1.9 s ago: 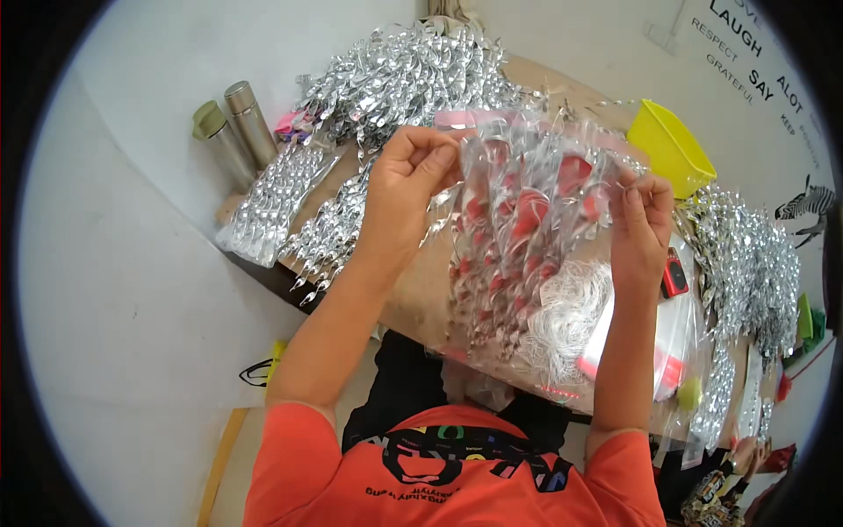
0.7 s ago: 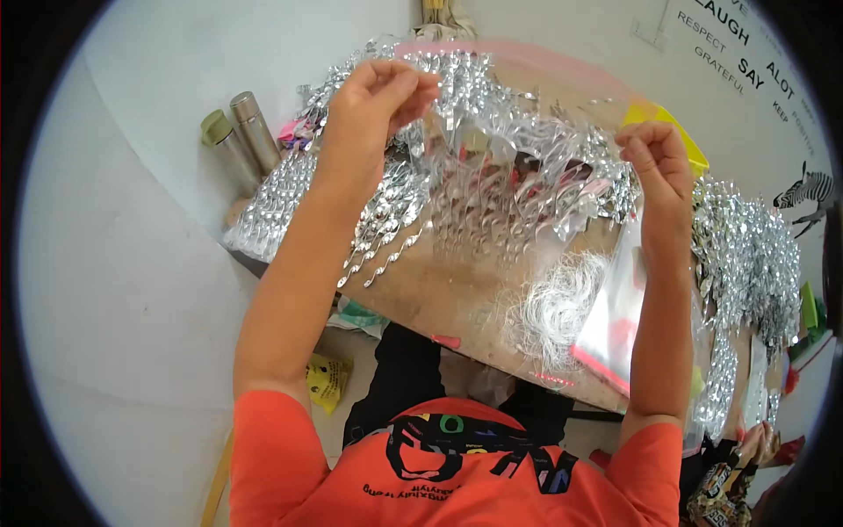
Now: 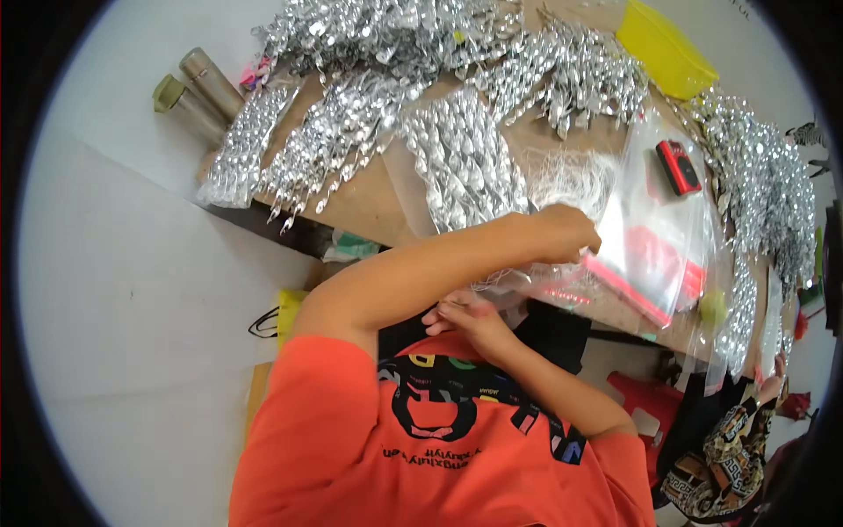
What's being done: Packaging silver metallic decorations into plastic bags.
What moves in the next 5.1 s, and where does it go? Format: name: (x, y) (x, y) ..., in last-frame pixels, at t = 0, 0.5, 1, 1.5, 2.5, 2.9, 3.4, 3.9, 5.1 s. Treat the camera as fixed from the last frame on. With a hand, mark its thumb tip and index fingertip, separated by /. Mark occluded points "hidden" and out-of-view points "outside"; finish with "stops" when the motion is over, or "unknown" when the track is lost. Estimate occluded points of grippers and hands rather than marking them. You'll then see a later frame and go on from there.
clear plastic bag of silver spiral decorations: (468, 178) (472, 202) (475, 212) (463, 218) (462, 210) (464, 209) (459, 219) (457, 222) (449, 203)
left hand: (577, 254)/(588, 246) (448, 310)/(453, 314) (452, 310)/(465, 325) (438, 313)/(446, 333) (426, 304)/(449, 287) (441, 309)/(456, 287) (412, 319)/(427, 294) (413, 315)/(432, 293) (402, 274)/(402, 271)
right hand: (446, 306)/(446, 308) (518, 360)/(520, 358) (467, 328)/(467, 324) (656, 327)/(657, 323) (526, 353)/(528, 336) (541, 353)/(540, 336) (535, 347)/(532, 333) (541, 336)/(538, 322) (508, 265)/(501, 253)

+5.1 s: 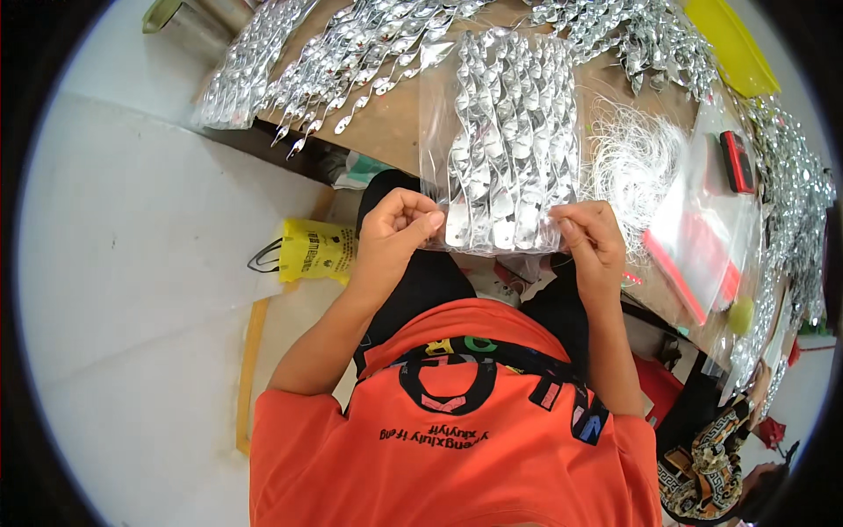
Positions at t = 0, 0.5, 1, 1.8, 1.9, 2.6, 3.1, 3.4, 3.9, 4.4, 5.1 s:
clear plastic bag of silver spiral decorations: (504, 138) (499, 137) (500, 132) (496, 128) (496, 129) (497, 126) (497, 130) (527, 153) (252, 95) (261, 66) (261, 53)
left hand: (437, 218)/(436, 213) (447, 213)/(455, 222) (433, 192)/(453, 201) (472, 205)/(480, 204) (469, 204)/(479, 203) (464, 199)/(475, 199) (467, 219)/(478, 199) (437, 243)/(442, 207) (174, 178)/(185, 162) (195, 102)/(186, 111) (189, 84)/(167, 108)
right hand: (565, 224)/(558, 208) (574, 203)/(581, 173) (576, 197)/(582, 161) (543, 191)/(553, 142) (543, 191)/(553, 141) (537, 195)/(548, 148) (563, 198)/(574, 159) (628, 205)/(623, 169) (610, 209)/(615, 176) (594, 215)/(595, 184) (581, 215)/(574, 197)

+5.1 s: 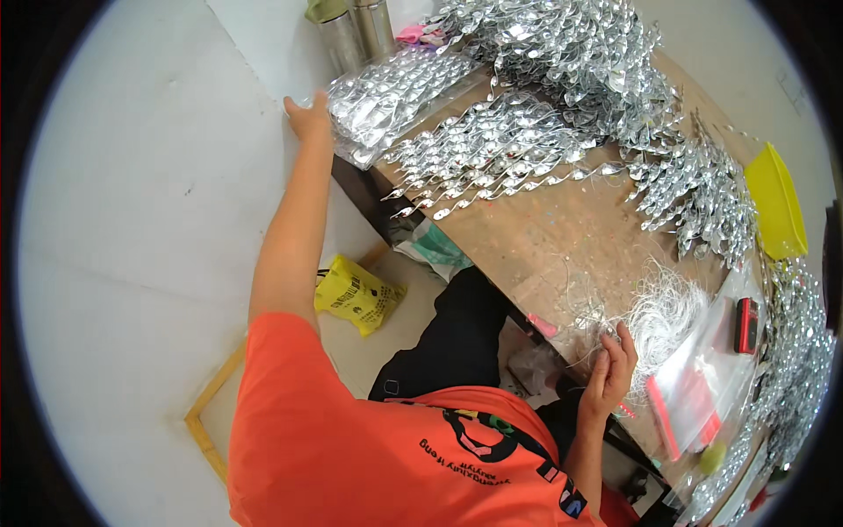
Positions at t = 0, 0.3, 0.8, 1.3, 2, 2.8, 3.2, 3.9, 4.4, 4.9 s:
clear plastic bag of silver spiral decorations: (393, 100) (393, 93) (387, 95) (384, 113) (583, 282) (402, 163) (384, 107) (392, 96) stops
bunch of loose silver spiral decorations: (487, 150) (487, 150) (487, 150) (487, 150) (487, 150) (487, 150) (487, 150) (487, 150) (487, 150) (521, 159)
left hand: (321, 91)/(289, 98) (381, 127)/(352, 95) (350, 109)/(299, 107) (284, 131)/(293, 122) (502, 298)/(523, 266) (332, 211)/(347, 188) (327, 111)/(321, 106) (410, 125)/(395, 90) (384, 144)/(387, 96) (474, 162)/(462, 112)
right hand: (606, 353)/(606, 336) (604, 353)/(603, 339) (600, 353)/(600, 339) (598, 350)/(599, 337) (612, 367)/(627, 327) (596, 370)/(600, 335) (583, 367)/(584, 346) (574, 365)/(569, 353) (572, 366)/(566, 354) (564, 379)/(557, 368)

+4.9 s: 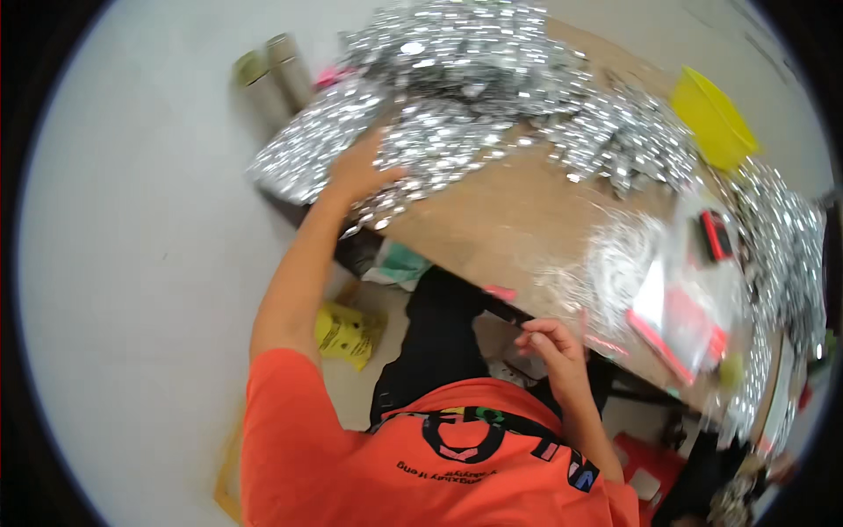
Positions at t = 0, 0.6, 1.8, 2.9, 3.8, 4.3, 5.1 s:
bunch of loose silver spiral decorations: (432, 152) hidden (471, 196) (456, 171) (475, 194) stops
right hand: (537, 335)/(528, 328) (526, 334)/(516, 327) (510, 306)/(510, 277) (448, 371)/(447, 353) (554, 241)/(542, 228) (544, 266)/(539, 248) (552, 253)/(540, 246)

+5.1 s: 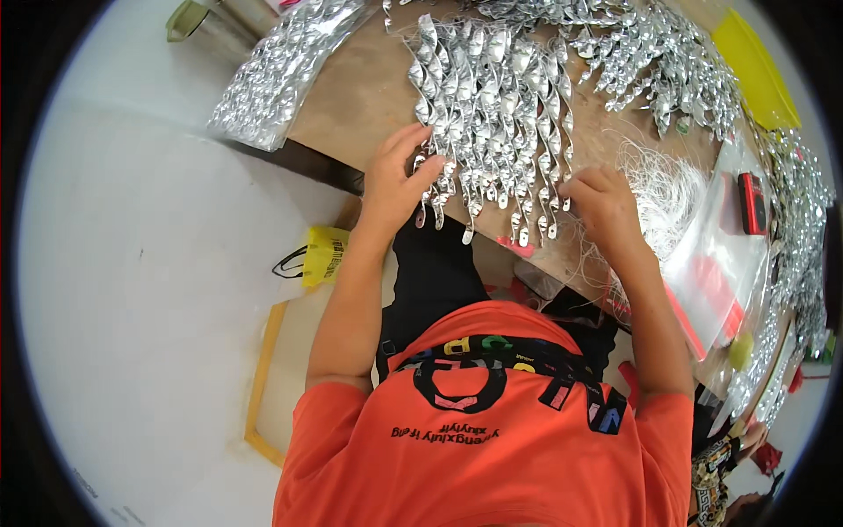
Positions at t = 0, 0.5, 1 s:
left hand: (440, 161)/(427, 133) (450, 181)/(429, 131) (462, 229)/(480, 182)
right hand: (581, 197)/(568, 189) (572, 213)/(560, 204) (532, 58)/(529, 37)

